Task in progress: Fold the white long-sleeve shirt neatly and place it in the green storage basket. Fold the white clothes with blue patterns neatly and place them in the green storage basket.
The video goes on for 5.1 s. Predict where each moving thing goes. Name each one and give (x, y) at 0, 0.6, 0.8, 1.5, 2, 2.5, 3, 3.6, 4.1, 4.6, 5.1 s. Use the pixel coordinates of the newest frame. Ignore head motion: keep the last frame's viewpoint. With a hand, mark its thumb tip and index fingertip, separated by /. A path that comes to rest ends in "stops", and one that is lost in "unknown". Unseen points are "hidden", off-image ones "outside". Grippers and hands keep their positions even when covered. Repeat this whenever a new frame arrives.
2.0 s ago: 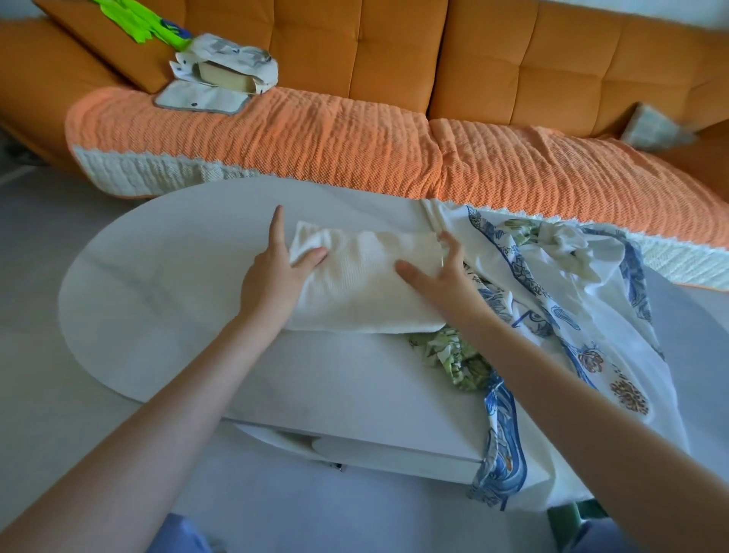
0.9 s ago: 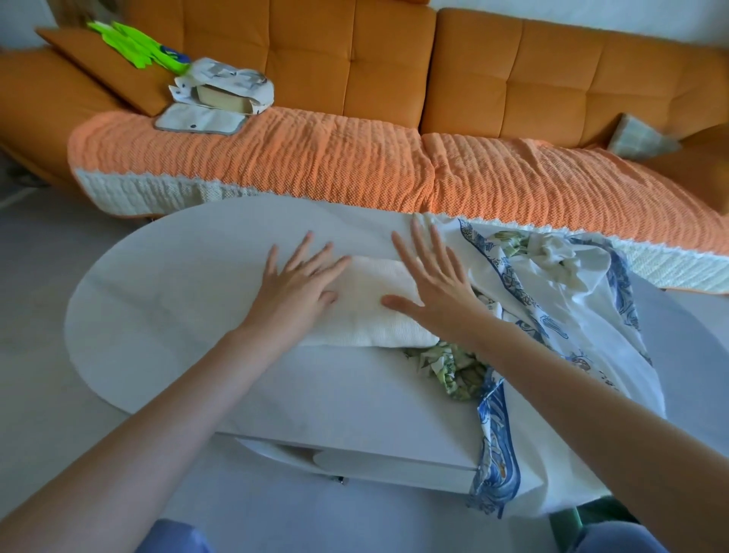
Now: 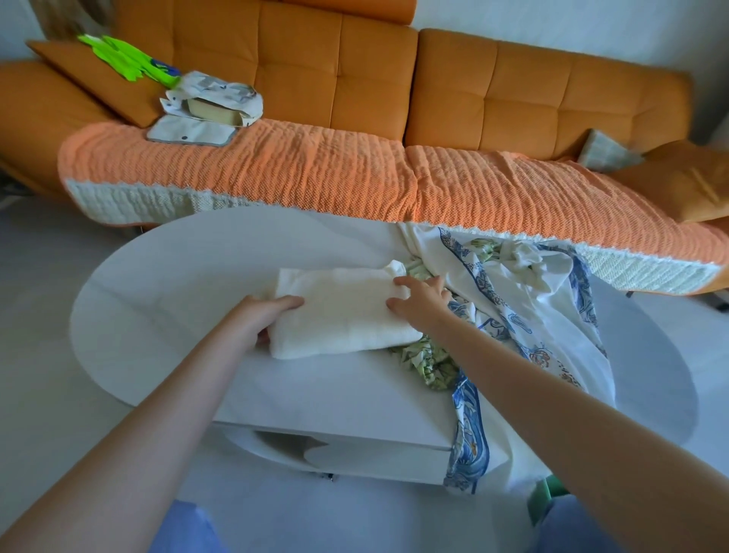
folded white long-sleeve shirt: (342, 311) (298, 358) (317, 364) (638, 410) outside outside outside outside stops
white jacket with blue patterns: (524, 325) (524, 325) (524, 325) (524, 325) (524, 325) (524, 325) (524, 325) (524, 325) (524, 325) (538, 357) (516, 349)
left hand: (304, 300)/(283, 308) (248, 330)/(245, 304) (268, 341)/(280, 318) (575, 361)/(586, 316) outside (639, 518)/(670, 518) outside outside outside (532, 380)/(528, 349) (472, 355)/(481, 350)
right hand: (388, 299)/(394, 278) (347, 362)/(355, 320) (375, 364)/(373, 317) (699, 458)/(706, 388) outside outside outside outside outside (599, 377)/(606, 349) (530, 326)/(516, 316)

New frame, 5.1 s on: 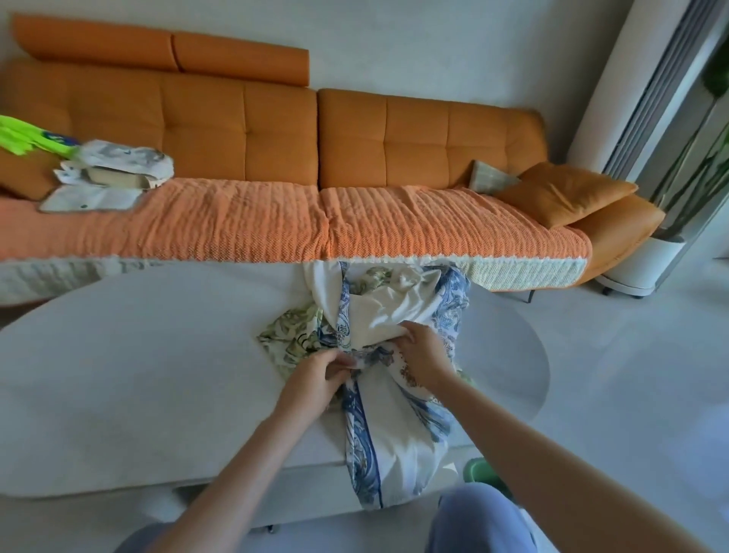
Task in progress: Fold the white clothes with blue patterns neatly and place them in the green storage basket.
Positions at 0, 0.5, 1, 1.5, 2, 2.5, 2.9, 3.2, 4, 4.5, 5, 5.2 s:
white jacket with blue patterns: (385, 359) (341, 313) (307, 320) (309, 342) (304, 332) (318, 331) (320, 338) (318, 343) (285, 333) (276, 350) (276, 363) (285, 353)
left hand: (351, 372)/(358, 366) (310, 306)/(326, 311) (246, 284)/(249, 282) (265, 355)/(231, 344) (289, 410)/(229, 360) (168, 327)/(172, 305) (266, 341)/(278, 327) (266, 339)/(268, 335) (270, 345)/(266, 348) (209, 334)/(211, 338) (253, 325)/(258, 311) (251, 340)/(246, 351)
right hand: (399, 337)/(390, 330) (368, 207)/(333, 216) (376, 221)/(355, 225) (351, 314)/(371, 288) (266, 368)/(284, 331) (442, 302)/(441, 304) (342, 306)/(353, 276) (336, 304)/(339, 305) (324, 329)/(321, 291) (255, 424)/(241, 412) (321, 378)/(306, 384) (366, 319)/(370, 311)

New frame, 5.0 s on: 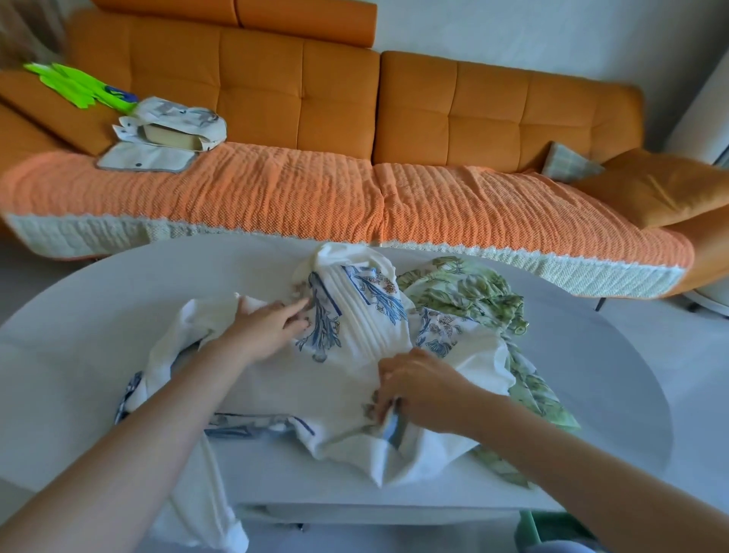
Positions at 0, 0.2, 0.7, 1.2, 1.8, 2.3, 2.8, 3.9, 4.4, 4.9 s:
white jacket with blue patterns: (336, 371) (347, 360) (359, 366) (357, 356) (333, 351) (316, 326) (293, 333) (308, 321) (311, 322) (305, 318)
left hand: (308, 316)/(312, 299) (305, 333)/(297, 345) (361, 299)/(371, 272) (311, 327)/(283, 348) (263, 308)/(241, 268) (142, 289)/(135, 303) (190, 337)/(125, 304) (321, 360)/(314, 323) (316, 367)/(314, 357) (313, 364)/(307, 357)
right hand: (387, 393)/(367, 398) (442, 325)/(445, 314) (357, 399)/(358, 348) (401, 313)/(383, 301) (380, 362)/(429, 374) (449, 253)/(438, 238) (312, 406)/(316, 358) (459, 259)/(447, 233) (459, 419)/(471, 405) (487, 326)/(482, 269)

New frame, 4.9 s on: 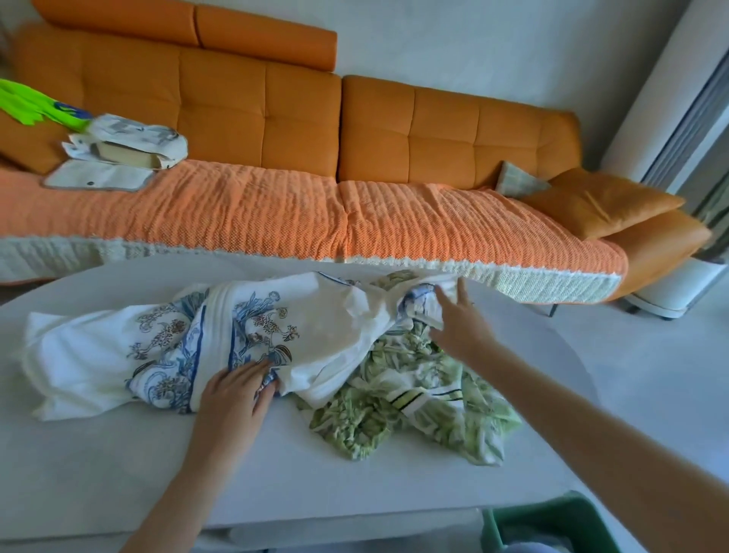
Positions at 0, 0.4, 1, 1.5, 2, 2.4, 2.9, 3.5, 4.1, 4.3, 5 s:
white jacket with blue patterns: (262, 336) (253, 340) (231, 342) (235, 345) (212, 406) (209, 408) (216, 378) (200, 391) (230, 388) (234, 386) (255, 386)
left hand: (271, 381)/(266, 375) (265, 382)/(261, 366) (193, 375)/(178, 350) (136, 335)/(82, 302) (130, 411)/(118, 402) (164, 337)/(170, 314) (188, 312)/(157, 291) (38, 319)/(48, 345) (173, 354)/(179, 359) (69, 328)/(88, 339) (195, 300)/(196, 305)
right hand: (438, 335)/(432, 282) (315, 382)/(345, 395) (339, 259)/(333, 266) (327, 317)/(328, 302) (364, 378)/(368, 397) (236, 337)/(246, 308) (242, 324)/(254, 293) (162, 341)/(157, 336) (167, 334)/(180, 315) (185, 361)/(205, 340) (213, 355)/(233, 352)

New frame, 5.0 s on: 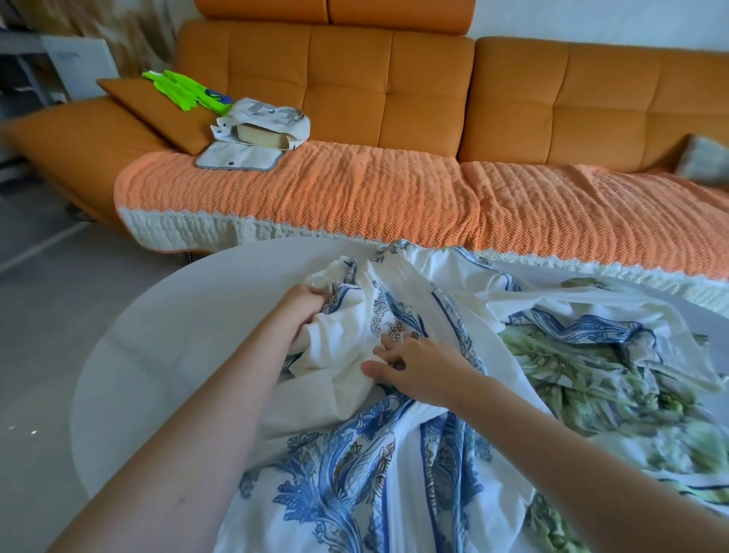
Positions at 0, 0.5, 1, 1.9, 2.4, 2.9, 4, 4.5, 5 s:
white jacket with blue patterns: (399, 405) (391, 402) (393, 395) (346, 387) (351, 396) (349, 423) (356, 459) (352, 477) (353, 475)
left hand: (334, 291)/(333, 296) (168, 296)/(176, 297) (256, 332)/(250, 298) (267, 309)/(259, 282) (275, 423)/(283, 391) (174, 540)/(200, 480) outside/(315, 540) outside/(323, 493) (328, 539)/(314, 455)
right hand: (363, 364)/(376, 360) (361, 370)/(372, 352) (399, 346)/(390, 318) (440, 368)/(440, 317) (510, 434)/(489, 390) (580, 450)/(562, 431) outside/(581, 505) outside outside/(488, 434)

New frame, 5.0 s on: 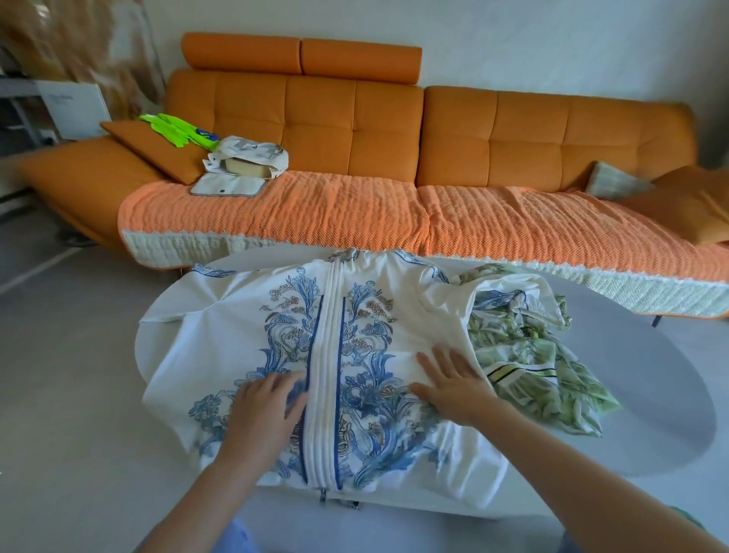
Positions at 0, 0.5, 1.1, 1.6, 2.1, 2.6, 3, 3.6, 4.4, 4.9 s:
white jacket with blue patterns: (328, 371) (364, 362) (368, 355) (379, 343) (378, 333) (378, 329) (379, 333) (378, 327) (374, 318) (377, 330)
left hand: (314, 391)/(304, 367) (317, 325)/(310, 300) (336, 286)/(326, 267) (354, 279)/(343, 263) (363, 271)/(360, 258) (376, 290)/(372, 271) (376, 291)/(373, 272) (366, 305)/(369, 299) (356, 308)/(346, 296) (334, 285)/(321, 311)
right hand: (414, 389)/(415, 356) (411, 321)/(420, 302) (418, 292)/(432, 273) (415, 293)/(422, 278) (410, 280)/(420, 263) (380, 236)/(393, 243) (396, 251)/(391, 252) (387, 299)/(389, 300) (395, 212)/(393, 214) (426, 332)/(416, 329)

